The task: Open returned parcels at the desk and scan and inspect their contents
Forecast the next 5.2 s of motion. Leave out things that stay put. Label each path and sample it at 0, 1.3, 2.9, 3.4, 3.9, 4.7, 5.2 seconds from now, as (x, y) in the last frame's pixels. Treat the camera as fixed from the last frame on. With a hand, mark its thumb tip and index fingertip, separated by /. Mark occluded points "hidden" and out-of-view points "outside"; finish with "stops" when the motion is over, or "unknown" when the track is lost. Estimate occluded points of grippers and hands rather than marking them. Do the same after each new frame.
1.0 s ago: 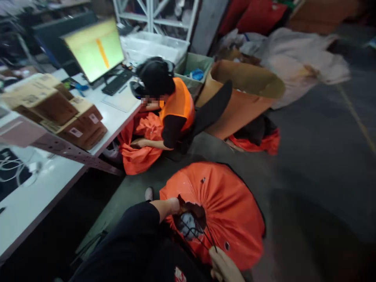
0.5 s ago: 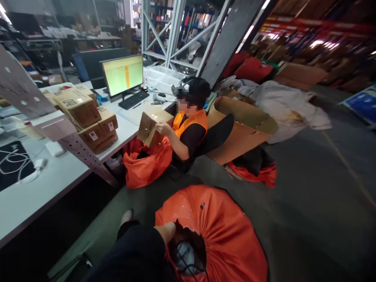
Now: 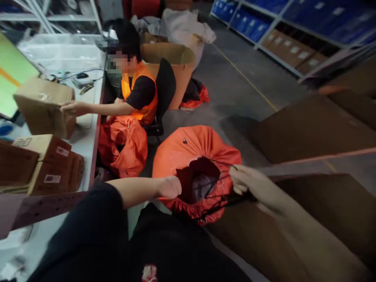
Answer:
orange drawstring sack: (196, 172) (203, 166) (190, 175) (189, 176) (188, 176) (189, 174) (191, 175)
right hand: (225, 170)/(239, 181) (301, 144)/(286, 144) unknown

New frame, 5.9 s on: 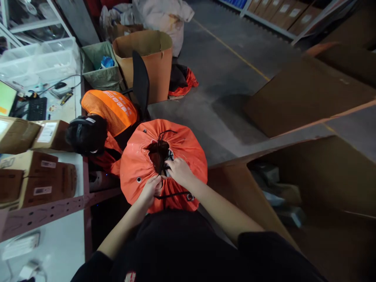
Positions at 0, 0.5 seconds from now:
right hand: (167, 170)/(166, 166) (171, 177)/(181, 186)

